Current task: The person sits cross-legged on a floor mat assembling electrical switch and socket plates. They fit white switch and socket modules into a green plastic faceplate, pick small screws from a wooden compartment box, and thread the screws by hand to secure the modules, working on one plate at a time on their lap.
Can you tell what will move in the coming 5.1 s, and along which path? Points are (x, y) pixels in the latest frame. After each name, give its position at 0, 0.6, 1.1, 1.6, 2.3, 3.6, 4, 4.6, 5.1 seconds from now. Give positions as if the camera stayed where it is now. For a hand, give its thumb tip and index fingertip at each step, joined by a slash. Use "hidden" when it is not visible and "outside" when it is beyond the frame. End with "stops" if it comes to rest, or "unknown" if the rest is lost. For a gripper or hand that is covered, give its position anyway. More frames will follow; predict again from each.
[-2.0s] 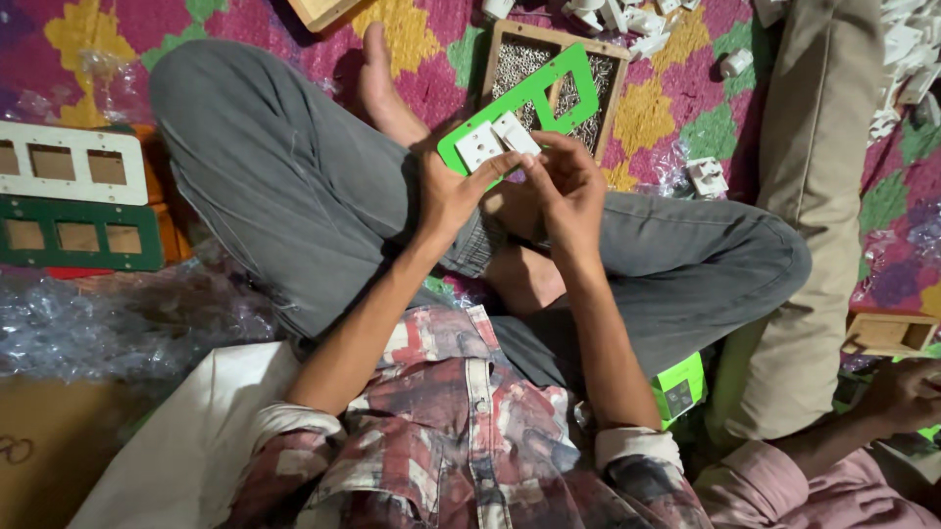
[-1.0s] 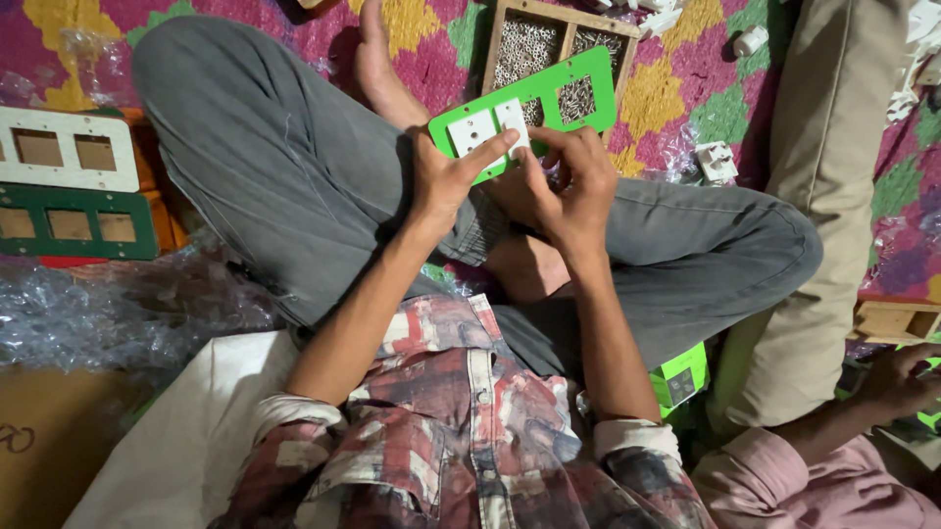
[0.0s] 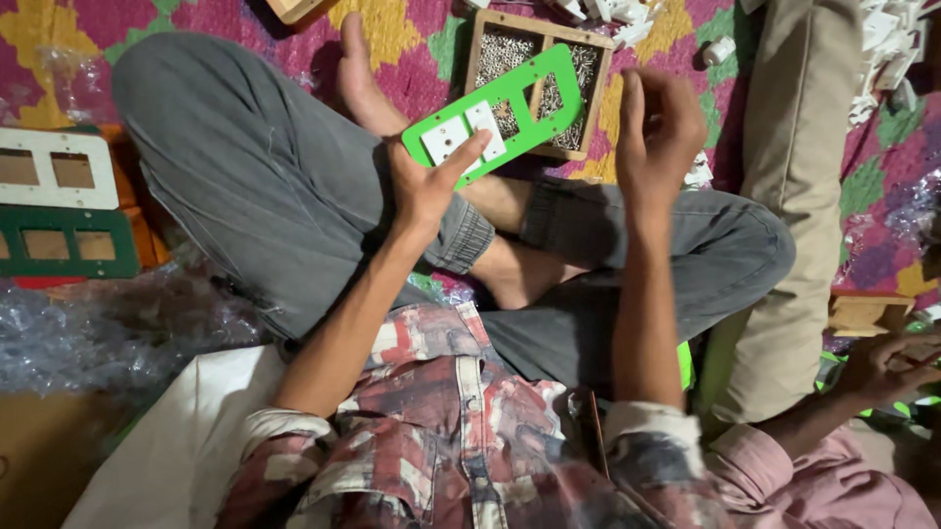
green plastic faceplate: (494, 116) (494, 120) (496, 123) (502, 126) (493, 152) (499, 140) (501, 144) stops
white switch module: (485, 129) (485, 134) (490, 135) (498, 138) (507, 148) stops
small metal screw: hidden hidden (593, 75) (499, 138) hidden hidden hidden hidden hidden
left hand: (484, 137)/(477, 126) (485, 139)/(474, 126) (492, 144)/(467, 142) (496, 151)/(472, 141) (501, 164)/(477, 155) stops
right hand: (629, 80)/(626, 78) (564, 109)/(571, 90) (597, 81)/(598, 72) (508, 146)/(511, 125) (515, 160)/(525, 106) (510, 156)/(516, 131) (512, 158)/(519, 136) (512, 161)/(519, 141) (514, 160)/(526, 140)

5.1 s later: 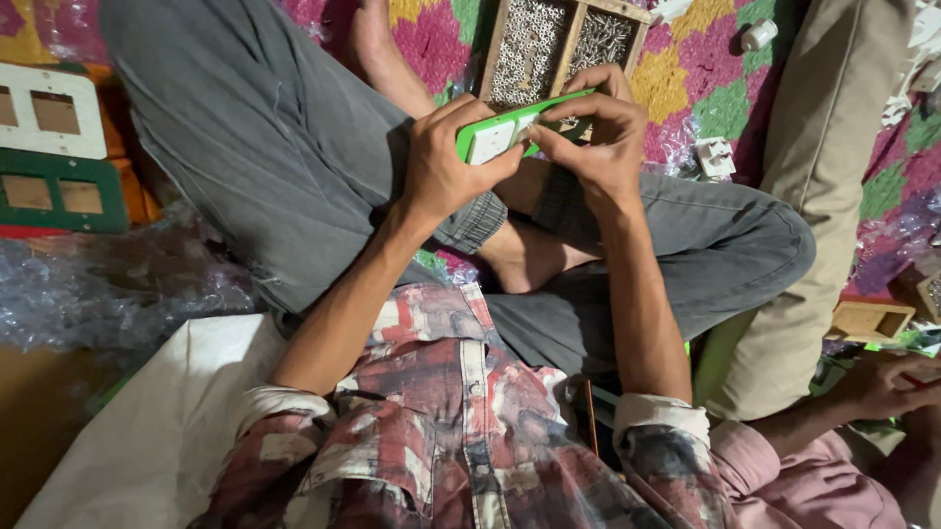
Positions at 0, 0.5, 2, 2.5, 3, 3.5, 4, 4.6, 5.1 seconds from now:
green plastic faceplate: (525, 123) (513, 131) (558, 96) (555, 103) (465, 74) (444, 42) (468, 49) (490, 61) (492, 62)
white switch module: (525, 129) (524, 133) (532, 99) (528, 107) (473, 68) (450, 68) (467, 75) (485, 88) (487, 89)
left hand: (520, 144)/(491, 129) (517, 145)/(491, 132) (544, 158)/(495, 67) (520, 142)/(528, 80) (477, 103)/(461, 61) (396, 60)/(471, 42) (421, 65)/(483, 56) (438, 79)/(478, 66) (436, 76)/(489, 72)
right hand: (534, 137)/(549, 116) (534, 137)/(552, 120) (611, 80)/(604, 76) (605, 84)/(599, 84) (571, 62)/(565, 46) (525, 71)/(520, 62) (547, 85)/(554, 78) (512, 101)/(517, 84) (507, 101)/(525, 93)

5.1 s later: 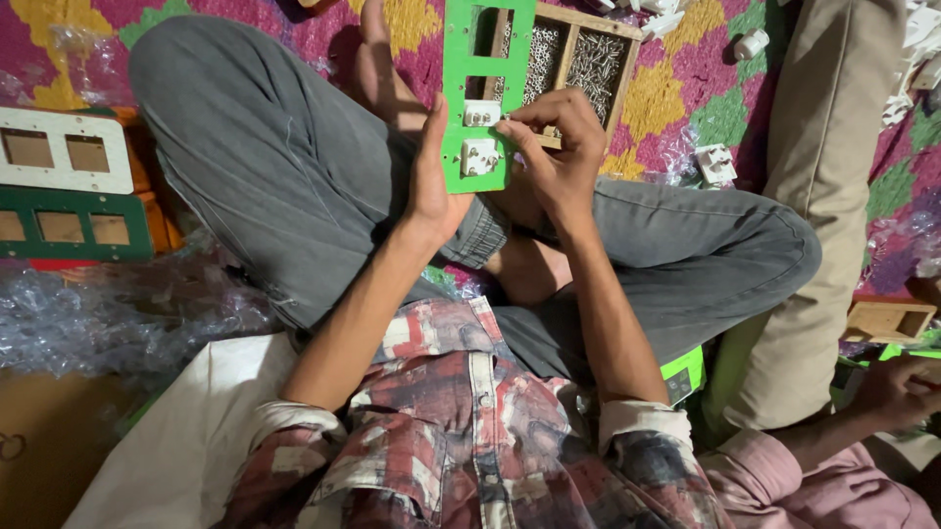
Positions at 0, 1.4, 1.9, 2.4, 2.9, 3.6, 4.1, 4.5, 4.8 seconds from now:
green plastic faceplate: (485, 88) (472, 85) (470, 84) (476, 82) (490, 101) (483, 101) (490, 102) (508, 106) (509, 107)
white switch module: (482, 113) (472, 110) (469, 109) (477, 103) (489, 131) (485, 132) (492, 136) (503, 138) (504, 139)
small metal screw: hidden hidden hidden hidden hidden hidden (563, 108) (524, 139) (523, 142)
left hand: (433, 103)/(484, 97) (419, 99)/(480, 96) (417, 96)/(475, 95) (427, 99)/(484, 87) (496, 124)/(501, 113) (498, 129)/(491, 104) (503, 132)/(498, 103) (514, 141)/(508, 110) (514, 141)/(504, 112)
right hand: (501, 124)/(518, 115) (500, 133)/(512, 126) (500, 138)/(504, 110) (508, 132)/(516, 110) (505, 148)/(515, 94) (587, 98)/(584, 92) (572, 111)/(569, 103) (536, 141)/(539, 136) (530, 146)/(535, 139)

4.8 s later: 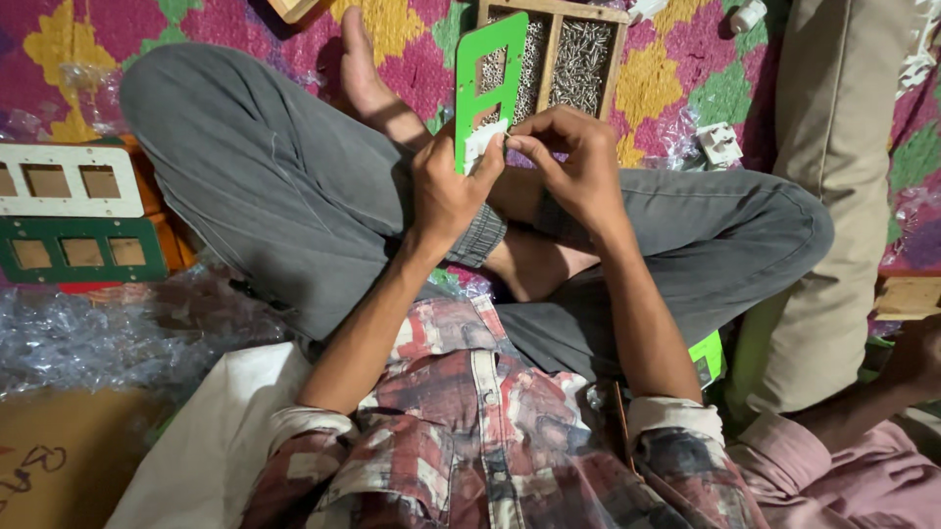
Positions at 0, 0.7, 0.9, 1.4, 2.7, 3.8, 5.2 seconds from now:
green plastic faceplate: (488, 103) (475, 101) (464, 92) (504, 109) (429, 107) (472, 112) (482, 121)
white switch module: (487, 135) (482, 132) (473, 120) (528, 117) (434, 101) (475, 107) (485, 119)
left hand: (497, 137)/(484, 108) (485, 129)/(478, 105) (454, 118)/(451, 85) (525, 194)/(536, 110) (400, 111)/(452, 93) (440, 110)/(478, 112) (444, 116)/(491, 113)
right hand: (515, 140)/(519, 133) (508, 138)/(508, 123) (501, 147)/(499, 137) (571, 100)/(559, 116) (514, 108)/(514, 104) (533, 103)/(541, 101) (510, 126)/(517, 114)

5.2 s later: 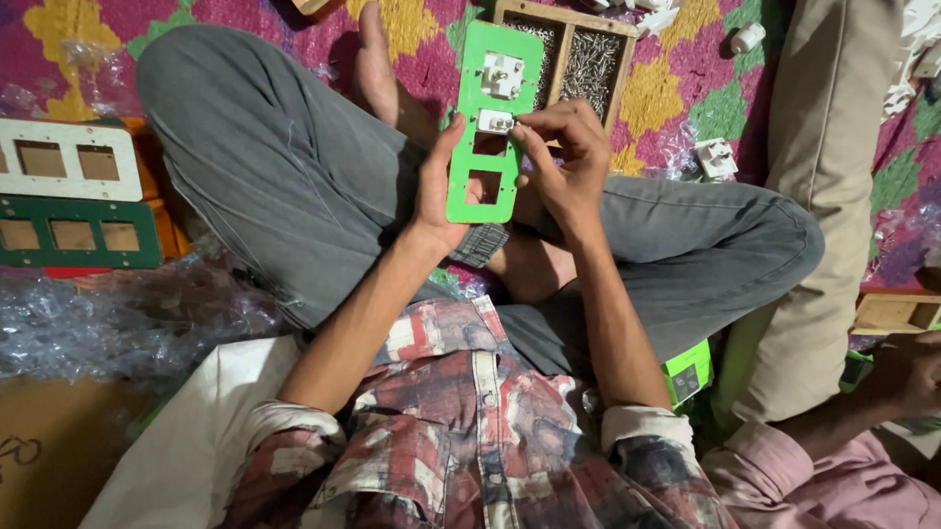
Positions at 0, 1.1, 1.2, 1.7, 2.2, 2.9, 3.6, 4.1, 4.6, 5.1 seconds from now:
left hand: (455, 116)/(501, 117) (439, 116)/(493, 114) (438, 115)/(494, 114) (436, 117)/(492, 110) (435, 115)/(491, 109) (433, 114)/(491, 109) (450, 124)/(476, 95) (482, 130)/(495, 123) (497, 131)/(501, 138) (495, 137)/(497, 121)
right hand: (519, 130)/(527, 119) (508, 149)/(513, 118) (507, 145)/(515, 126) (508, 145)/(521, 125) (504, 148)/(517, 118) (505, 144)/(518, 113) (518, 145)/(524, 98) (513, 156)/(504, 112) (512, 151)/(502, 115) (522, 142)/(526, 100)

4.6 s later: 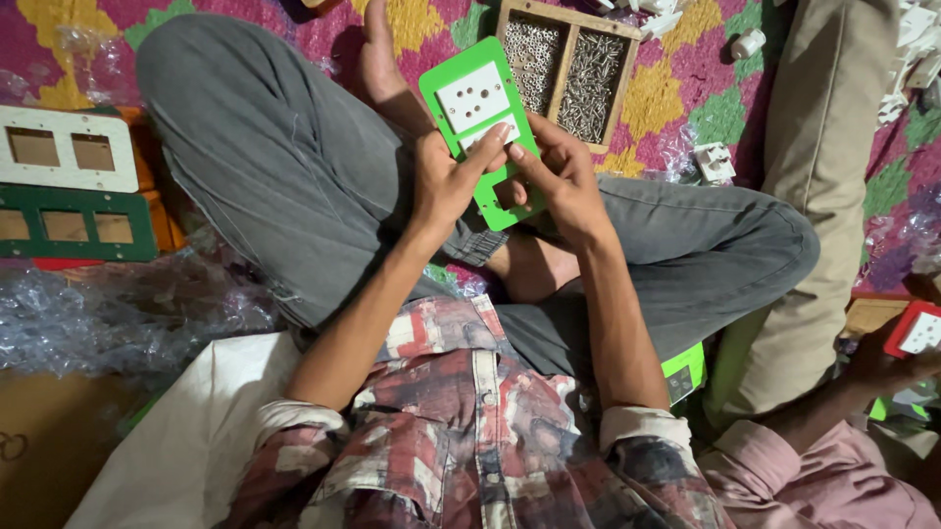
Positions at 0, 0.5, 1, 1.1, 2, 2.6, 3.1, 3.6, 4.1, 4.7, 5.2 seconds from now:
green plastic faceplate: (485, 134) (493, 133) (504, 148) (504, 147) (500, 139) (500, 137) (499, 138) (500, 133) (507, 152) (509, 147) (502, 144)
white switch module: (490, 135) (500, 135) (503, 149) (504, 147) (503, 137) (503, 138) (497, 140) (500, 132) (503, 153) stops
white switch module: hidden hidden hidden hidden (660, 47) (583, 90) (518, 149) (521, 141) (524, 163) (527, 160) (522, 156)
left hand: (499, 131)/(503, 138) (498, 137)/(500, 121) (505, 152)/(502, 128) (504, 148)/(504, 129) (509, 153)/(505, 132) (505, 141)/(506, 127) (481, 128)/(495, 117) (510, 152)/(506, 124) (519, 172)/(512, 134) (521, 174)/(515, 137) (525, 161)/(520, 138)
right hand: (514, 151)/(505, 114) (525, 142)/(530, 100) (657, 29)/(671, 0) (653, 24)/outside (674, 22)/outside (578, 113)/(588, 62) (538, 172)/(520, 141) (533, 164)/(549, 106) (580, 107)/(585, 92) (586, 82)/(589, 71) (625, 78)/(620, 64)

